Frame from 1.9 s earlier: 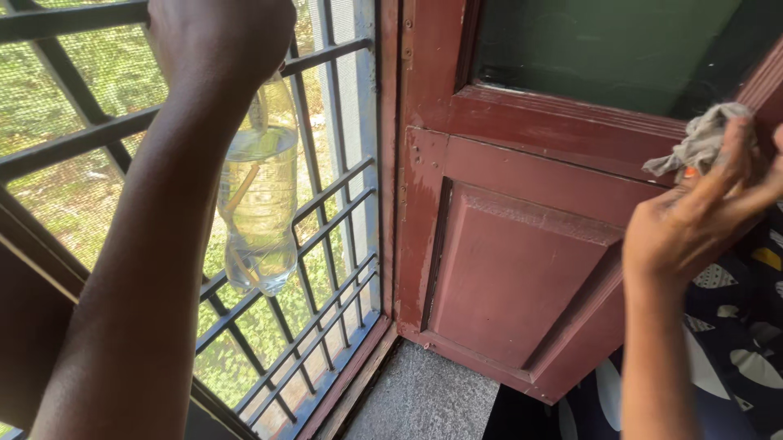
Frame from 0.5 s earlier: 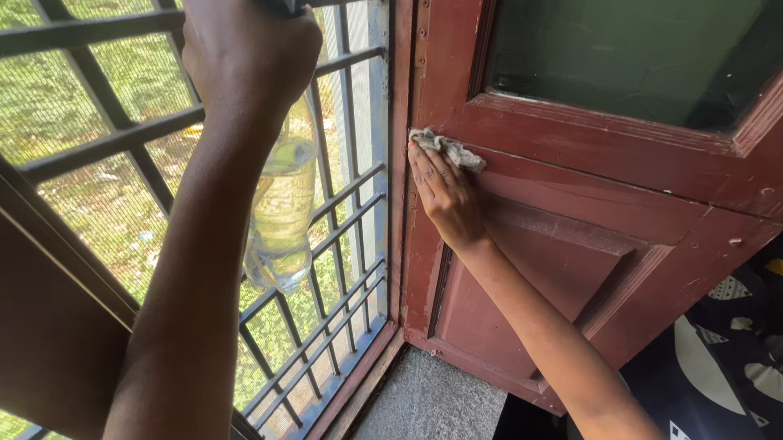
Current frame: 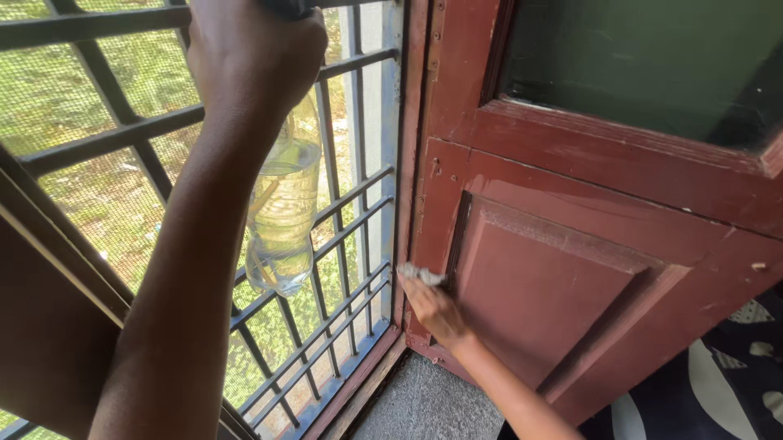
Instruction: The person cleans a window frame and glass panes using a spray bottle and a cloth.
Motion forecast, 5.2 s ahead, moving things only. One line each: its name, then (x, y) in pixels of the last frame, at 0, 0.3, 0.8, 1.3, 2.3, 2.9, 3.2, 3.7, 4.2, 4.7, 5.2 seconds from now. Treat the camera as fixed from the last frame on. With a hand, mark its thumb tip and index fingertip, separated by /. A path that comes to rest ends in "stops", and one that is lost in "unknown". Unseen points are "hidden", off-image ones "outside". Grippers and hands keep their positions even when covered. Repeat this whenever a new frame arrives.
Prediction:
clear spray bottle with black trigger head: (284, 174) (277, 168) (287, 162) (350, 316) (433, 350) (395, 366) (389, 375) (400, 378) (397, 378) (414, 369) (412, 369)
small grey cleaning cloth: (422, 276) (427, 270) (512, 175) (516, 197) (644, 240) (564, 244) (506, 220) (519, 230) (600, 262) (605, 272) (601, 272)
left hand: (299, 26)/(272, 0) (299, 27)/(285, 27) (303, 36)/(292, 31) (363, 246)/(355, 246) (460, 291)/(445, 304) (410, 313)/(400, 324) (403, 324)/(393, 333) (420, 330)/(411, 340) (423, 328)/(412, 337) (453, 313)/(429, 332) (447, 316)/(430, 326)
right hand: (419, 292)/(402, 280) (416, 274)/(401, 264) (491, 196)/(477, 172) (497, 216)/(485, 191) (614, 274)/(630, 235) (545, 256)/(534, 245) (482, 231)/(473, 215) (527, 251)/(508, 223) (602, 292)/(595, 253) (582, 292)/(612, 264) (575, 294)/(608, 267)

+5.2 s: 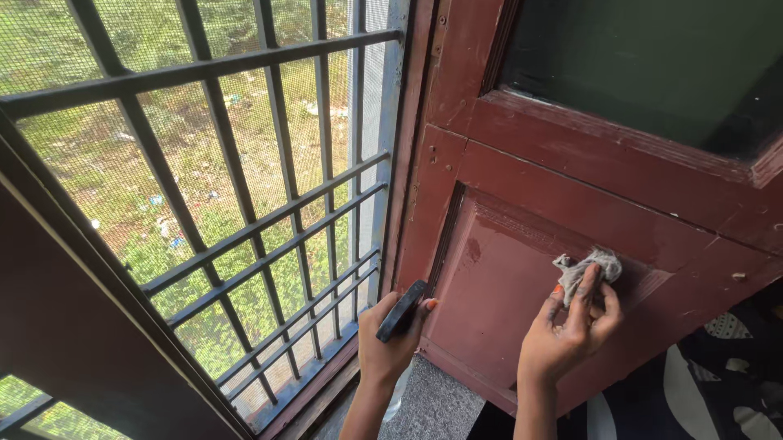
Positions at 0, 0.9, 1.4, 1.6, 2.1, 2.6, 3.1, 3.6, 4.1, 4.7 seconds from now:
clear spray bottle with black trigger head: (396, 352) (362, 355) (362, 363) (365, 363) (382, 362) (391, 369) (410, 370) (422, 370) (421, 369) (416, 367)
small grey cleaning cloth: (587, 270) (459, 216) (430, 300) (429, 302) (484, 257) (454, 326) (561, 279) (533, 299) (632, 285) (590, 218)
left hand: (434, 302)/(417, 312) (381, 308)/(368, 320) (378, 316)/(368, 320) (383, 316)/(373, 319) (403, 315)/(393, 318) (413, 322)/(404, 324) (432, 324)/(423, 327) (449, 325)/(436, 335) (445, 327)/(435, 331) (436, 323)/(426, 330)
right hand: (561, 290)/(595, 265) (448, 232)/(455, 206) (428, 318)/(425, 294) (427, 317)/(421, 302) (490, 278)/(472, 255) (462, 346)/(447, 329) (558, 297)/(547, 279) (532, 313)/(525, 298) (635, 313)/(638, 280) (573, 240)/(591, 219)

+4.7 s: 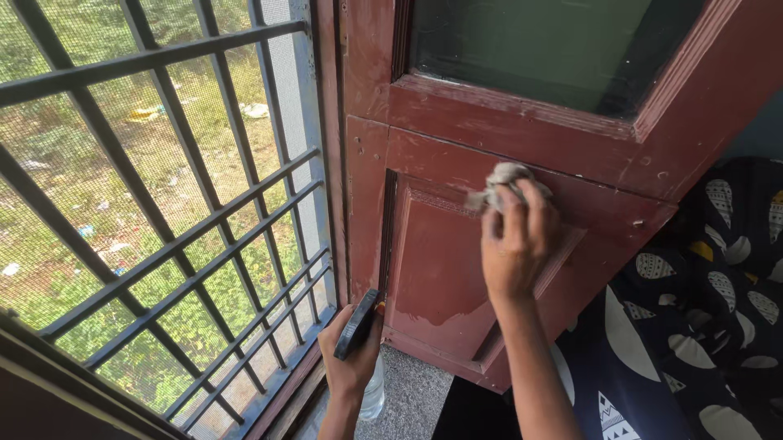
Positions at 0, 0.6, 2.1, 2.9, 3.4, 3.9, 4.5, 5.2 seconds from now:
clear spray bottle with black trigger head: (365, 358) (371, 354) (391, 362) (405, 371) (406, 378) (368, 386) (347, 386) (365, 383)
small grey cleaning cloth: (505, 185) (615, 234) (554, 238) (503, 275) (468, 302) (429, 255) (398, 330) (434, 333)
left hand: (379, 311)/(370, 320) (387, 310)/(380, 312) (415, 316)/(408, 318) (431, 328)/(419, 338) (433, 331)/(419, 345) (389, 334)/(380, 342) (369, 340)/(360, 345) (391, 336)/(384, 338)
right hand: (494, 208)/(505, 186) (597, 243)/(603, 239) (541, 250)/(552, 230) (502, 290)/(493, 275) (466, 316)/(458, 302) (421, 267)/(408, 250) (402, 343)/(392, 331) (435, 348)/(424, 337)

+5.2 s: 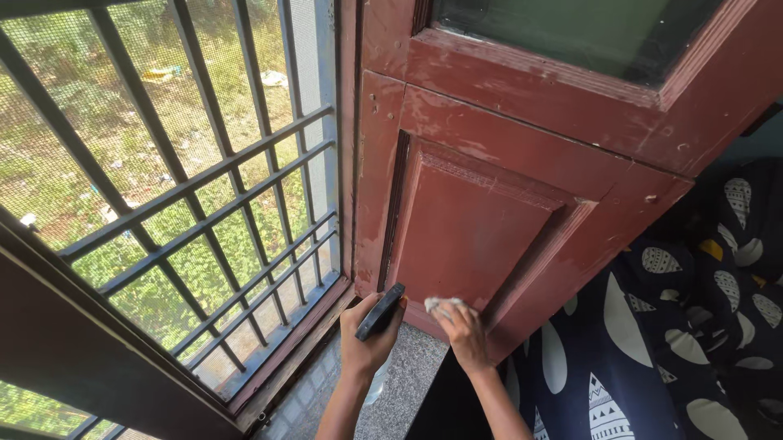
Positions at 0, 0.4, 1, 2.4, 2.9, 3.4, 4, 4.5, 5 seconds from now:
clear spray bottle with black trigger head: (377, 343) (397, 342) (445, 336) (455, 343) (450, 349) (446, 347) (433, 351) (418, 355) (386, 353)
small grey cleaning cloth: (444, 306) (500, 278) (546, 297) (567, 288) (535, 322) (622, 233) (549, 288) (517, 316) (498, 227)
left hand: (405, 301)/(397, 302) (429, 302)/(413, 315) (485, 310)/(466, 316) (499, 308)/(473, 321) (491, 309)/(471, 321) (489, 311)/(470, 324) (471, 313)/(453, 326) (449, 315)/(434, 332) (411, 309)/(397, 322)
right hand: (443, 320)/(433, 309) (499, 292)/(490, 283) (547, 308)/(542, 294) (540, 300)/(542, 283) (521, 334)/(522, 318) (551, 239)/(584, 214) (498, 289)/(528, 273) (492, 333)/(499, 311) (453, 234)/(461, 205)

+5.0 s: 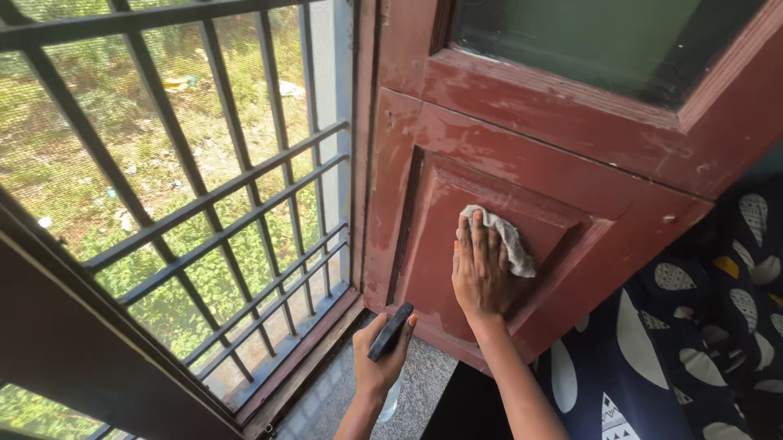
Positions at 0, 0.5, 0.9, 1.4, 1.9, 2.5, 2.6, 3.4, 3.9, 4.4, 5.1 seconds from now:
clear spray bottle with black trigger head: (389, 362) (372, 373) (369, 387) (360, 384) (349, 374) (336, 374) (337, 375) (336, 370) (351, 356) (355, 348) (351, 346)
small grey cleaning cloth: (500, 237) (444, 273) (469, 245) (468, 184) (512, 102) (386, 124) (378, 150) (363, 235) (365, 255) (363, 257) (356, 286)
left hand: (414, 318)/(400, 330) (396, 328)/(385, 343) (391, 336)/(383, 349) (384, 334)/(375, 348) (370, 326)/(360, 345) (356, 323)/(350, 338) (358, 321)/(349, 340) (354, 324)/(344, 331) (364, 324)/(357, 327) (372, 323)/(360, 322) (366, 322)/(353, 317)
right hand: (456, 244)/(463, 214) (425, 290)/(410, 265) (465, 266)/(458, 242) (445, 221)/(456, 189) (433, 132)/(494, 98) (358, 179)/(372, 128) (358, 201)/(365, 153) (363, 272)/(358, 239) (372, 285)/(360, 256) (374, 285)/(362, 259) (371, 309)/(362, 288)

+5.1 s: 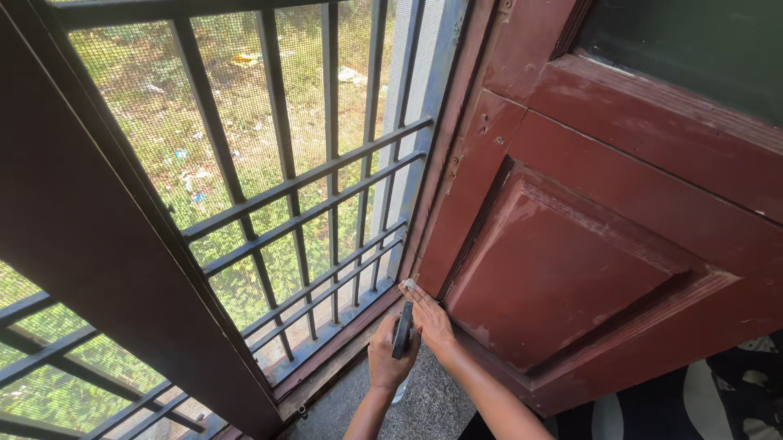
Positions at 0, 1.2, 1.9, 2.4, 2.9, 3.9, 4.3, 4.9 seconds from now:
clear spray bottle with black trigger head: (400, 350) (402, 357) (414, 361) (408, 359) (406, 357) (407, 358) (406, 363) (411, 364)
small grey cleaning cloth: (407, 287) (463, 337) (475, 338) (511, 221) (471, 266) (446, 313) (458, 329) (506, 351)
left hand: (420, 328)/(407, 320) (422, 330)/(410, 332) (439, 339)/(429, 336) (432, 334)/(419, 338) (429, 332)/(417, 335) (427, 335)/(416, 337) (427, 339)/(416, 340) (435, 341)/(421, 343)
right hand: (419, 315)/(413, 291) (454, 354)/(448, 335) (478, 363)/(465, 339) (476, 246)/(490, 216) (455, 287)/(446, 263) (446, 339)/(441, 322) (459, 353)/(454, 336) (499, 371)/(490, 354)

